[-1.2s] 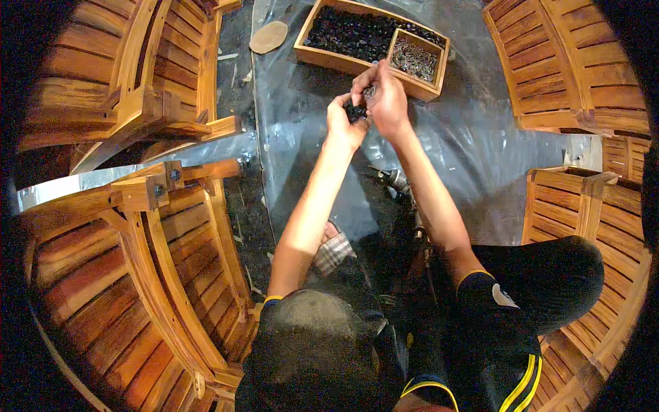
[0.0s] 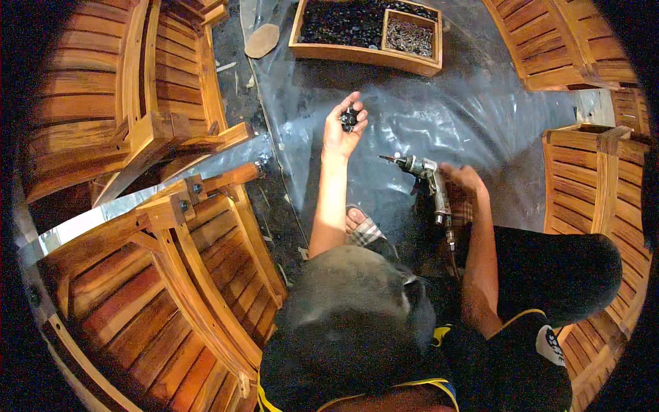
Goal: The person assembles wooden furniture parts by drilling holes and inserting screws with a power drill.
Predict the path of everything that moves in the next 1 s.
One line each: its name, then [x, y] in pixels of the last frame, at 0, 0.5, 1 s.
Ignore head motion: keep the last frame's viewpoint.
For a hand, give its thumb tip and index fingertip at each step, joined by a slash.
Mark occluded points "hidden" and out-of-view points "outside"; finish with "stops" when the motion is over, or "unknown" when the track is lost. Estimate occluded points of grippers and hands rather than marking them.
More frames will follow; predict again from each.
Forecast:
handful of small black caps and screws: [349, 118] [335, 147] [302, 193]
silver pneumatic drill: [428, 177] [407, 174] [349, 133]
left hand: [347, 101]/[358, 94] [332, 122]/[342, 126] [294, 171]/[302, 162]
right hand: [447, 165]/[454, 182] [429, 168]/[429, 168] [376, 159]/[378, 147]

